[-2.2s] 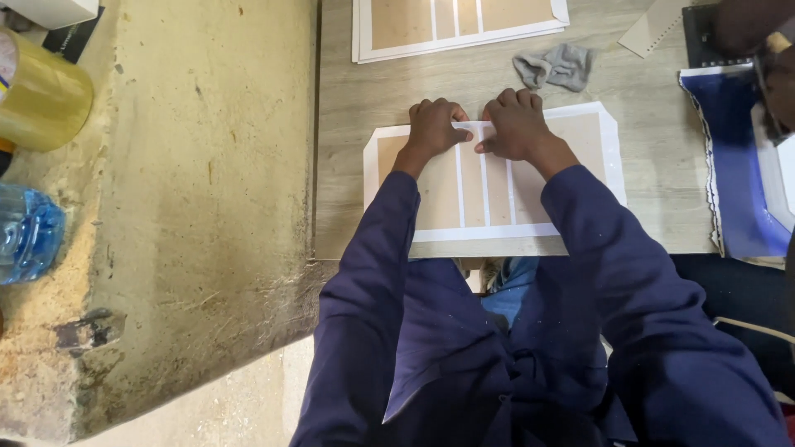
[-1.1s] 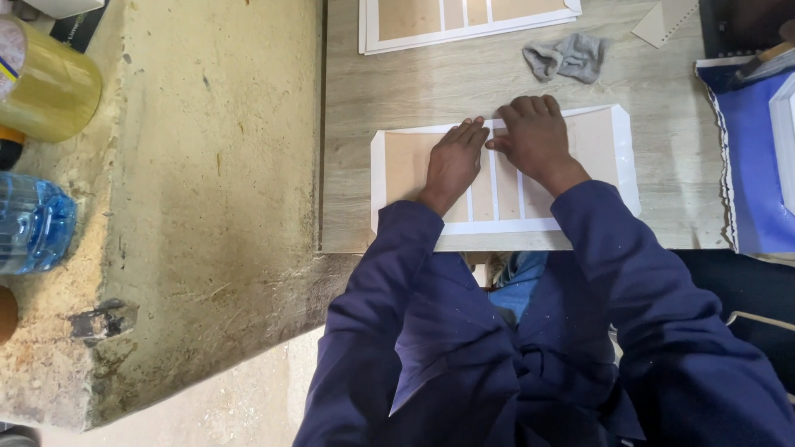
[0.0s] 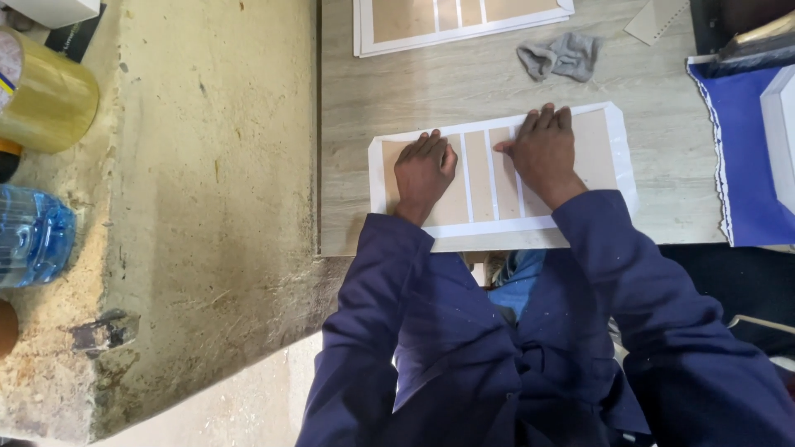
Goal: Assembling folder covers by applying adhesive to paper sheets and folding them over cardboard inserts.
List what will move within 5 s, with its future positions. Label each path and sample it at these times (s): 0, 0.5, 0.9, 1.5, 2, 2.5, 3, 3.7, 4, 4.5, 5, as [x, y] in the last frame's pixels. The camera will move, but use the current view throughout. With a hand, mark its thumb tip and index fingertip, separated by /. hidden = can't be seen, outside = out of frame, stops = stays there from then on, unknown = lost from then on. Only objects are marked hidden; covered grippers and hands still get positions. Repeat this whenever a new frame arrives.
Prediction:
white paper-covered cardboard folder cover: [501, 174] [499, 175] [503, 175] [501, 181] [500, 178] [497, 181] [498, 182] [498, 180] [498, 182] [500, 180] [500, 204]
crumpled gray cloth: [558, 57] [558, 57] [558, 57] [598, 89] [567, 105] [471, 113] [469, 106] [394, 121] [390, 126] [599, 93] [628, 67]
left hand: [447, 148]/[447, 141] [440, 152]/[417, 128] [430, 150]/[421, 137] [424, 150]/[418, 136] [422, 150]/[418, 137] [423, 151]/[417, 132] [420, 152]/[415, 135] [427, 159]/[424, 156] [432, 164]/[430, 165] [440, 169]/[434, 181] [424, 259]/[405, 262]
right hand: [498, 143]/[534, 115] [522, 132]/[569, 103] [547, 110]/[567, 105] [587, 118]/[583, 117] [557, 128]/[558, 114] [463, 137]/[465, 130] [464, 123]/[465, 121] [393, 138]/[392, 138] [388, 143]/[388, 141] [591, 101]/[595, 101] [493, 180]/[501, 142]

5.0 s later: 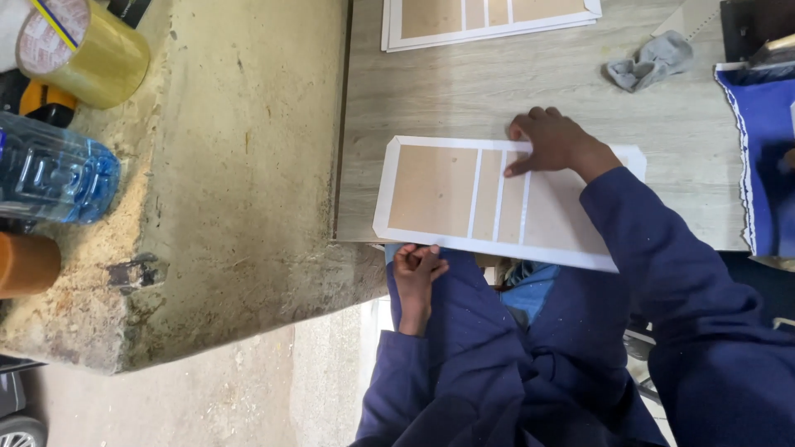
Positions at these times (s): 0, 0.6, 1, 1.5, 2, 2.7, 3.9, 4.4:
white paper-covered cardboard folder cover: [512, 199] [479, 230] [485, 226] [482, 227] [482, 230] [487, 234] [492, 227] [491, 228]
left hand: [432, 248]/[414, 250] [384, 149]/[401, 146] [405, 139]/[412, 126] [406, 140]/[414, 133] [403, 145]/[410, 139] [411, 153]/[412, 141] [425, 126]/[429, 124] [434, 131]/[436, 127]
right hand: [507, 175]/[516, 139] [517, 187]/[528, 181] [538, 118]/[533, 111] [536, 116]/[540, 108] [546, 121]/[538, 123] [547, 116]/[545, 135] [539, 111]/[534, 108] [471, 146]/[481, 119]

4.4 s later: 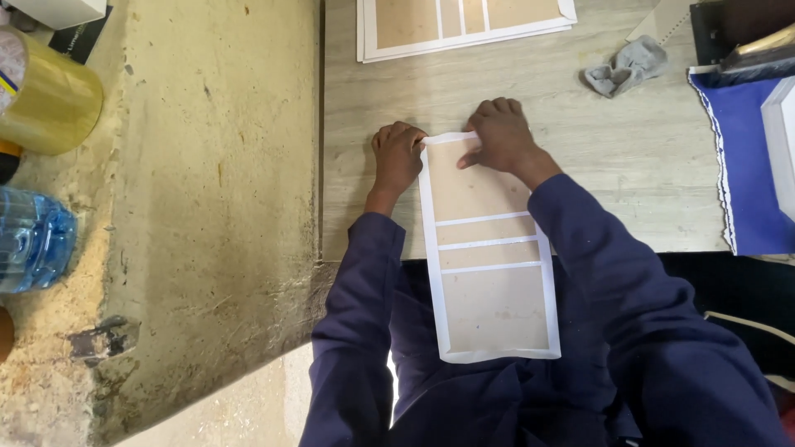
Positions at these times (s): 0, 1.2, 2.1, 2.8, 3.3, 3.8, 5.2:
white paper-covered cardboard folder cover: [487, 242] [488, 244] [492, 243] [487, 244] [492, 237] [488, 208] [498, 214]
crumpled gray cloth: [626, 66] [626, 66] [482, 110] [609, 106] [620, 93] stops
left hand: [422, 146]/[425, 142] [433, 170]/[436, 151] [436, 168]/[442, 149] [423, 171]/[431, 161] [400, 161]/[404, 152] [395, 172]/[400, 162] [423, 111]/[425, 103]
right hand: [462, 161]/[470, 133] [467, 170]/[508, 137] [474, 128]/[477, 115] [574, 133]/[568, 121] [440, 336]/[441, 324] [457, 98]/[472, 113] [537, 90]/[540, 84]

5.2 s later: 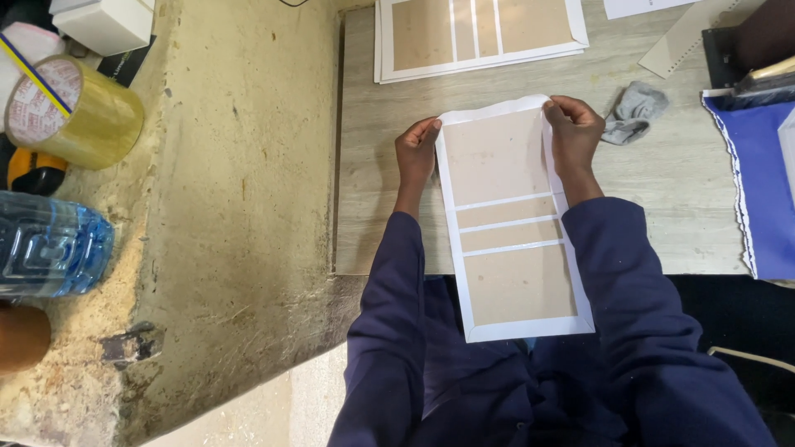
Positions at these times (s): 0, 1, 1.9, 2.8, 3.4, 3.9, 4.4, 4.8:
white paper-covered cardboard folder cover: [508, 222] [510, 221] [511, 229] [514, 240] stops
crumpled gray cloth: [634, 114] [634, 114] [634, 114] [634, 114] [634, 114] [634, 114] [601, 87] [487, 123]
left hand: [435, 123]/[437, 116] [433, 133]/[435, 125] [442, 136]/[444, 129] [452, 159]/[458, 153] [461, 165]/[464, 149] [460, 164]/[464, 143] [461, 168]/[464, 153] [457, 167]/[463, 156]
right hand: [546, 103]/[549, 97] [546, 99]/[547, 114] [544, 111]/[540, 120] [476, 171]/[482, 148] [480, 170]/[510, 129] [491, 162]/[526, 147] [577, 104]/[585, 111] [478, 151]/[478, 144]

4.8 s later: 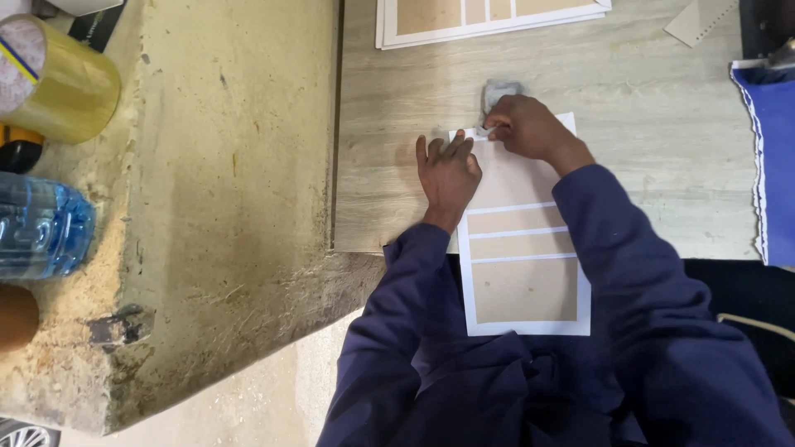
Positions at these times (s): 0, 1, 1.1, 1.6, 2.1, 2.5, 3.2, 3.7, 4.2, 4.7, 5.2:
white paper-covered cardboard folder cover: [522, 230] [530, 233] [525, 235] [526, 237] [533, 222] [572, 142] [534, 152] stops
crumpled gray cloth: [499, 106] [580, 125] [600, 133] [635, 125] [636, 126] [647, 129] [567, 154] [582, 158] [551, 123] [530, 126] [518, 164]
left hand: [465, 152]/[472, 141] [484, 172]/[499, 165] [481, 171]/[490, 156] [446, 264]/[462, 284] [493, 199]/[503, 171] [556, 190]/[601, 166] [483, 172]/[462, 142] [480, 169]/[463, 141] [478, 167]/[462, 140] [478, 167]/[462, 141] [461, 162]/[449, 140]
right hand: [488, 135]/[489, 127] [559, 141]/[563, 129] [596, 145]/[604, 138] [613, 150]/[629, 146] [611, 154]/[619, 143] [618, 150]/[625, 139] [562, 194]/[554, 177] [566, 196]/[559, 180] [535, 150]/[532, 133] [524, 149]/[517, 150] [506, 182]/[505, 184]

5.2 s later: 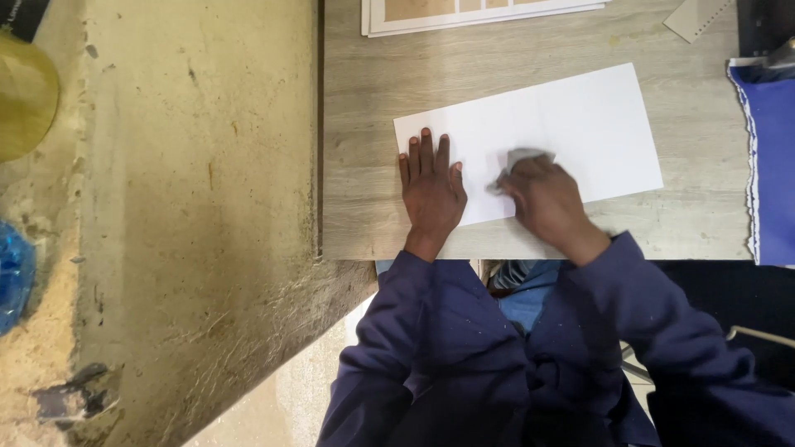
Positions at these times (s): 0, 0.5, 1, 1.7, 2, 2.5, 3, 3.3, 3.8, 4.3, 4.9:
crumpled gray cloth: [522, 169] [495, 89] [500, 205] [525, 147] [447, 198] [426, 213] [601, 157] [456, 203] [590, 124] [428, 120] [617, 136]
left hand: [458, 165]/[445, 140] [450, 172]/[448, 145] [436, 153]/[438, 141] [421, 152]/[424, 127] [421, 150]/[423, 126] [429, 146]/[424, 126] [429, 152]/[424, 127] [426, 150]/[425, 126] [409, 155]/[407, 130] stops
right hand: [506, 185]/[504, 187] [486, 110]/[485, 107] [492, 217]/[498, 214] [503, 161]/[511, 164] [435, 210]/[440, 206] [416, 233]/[422, 228] [585, 161]/[599, 159] [454, 214]/[457, 211] [576, 128]/[591, 125] [417, 133]/[424, 133] [606, 133]/[617, 143]

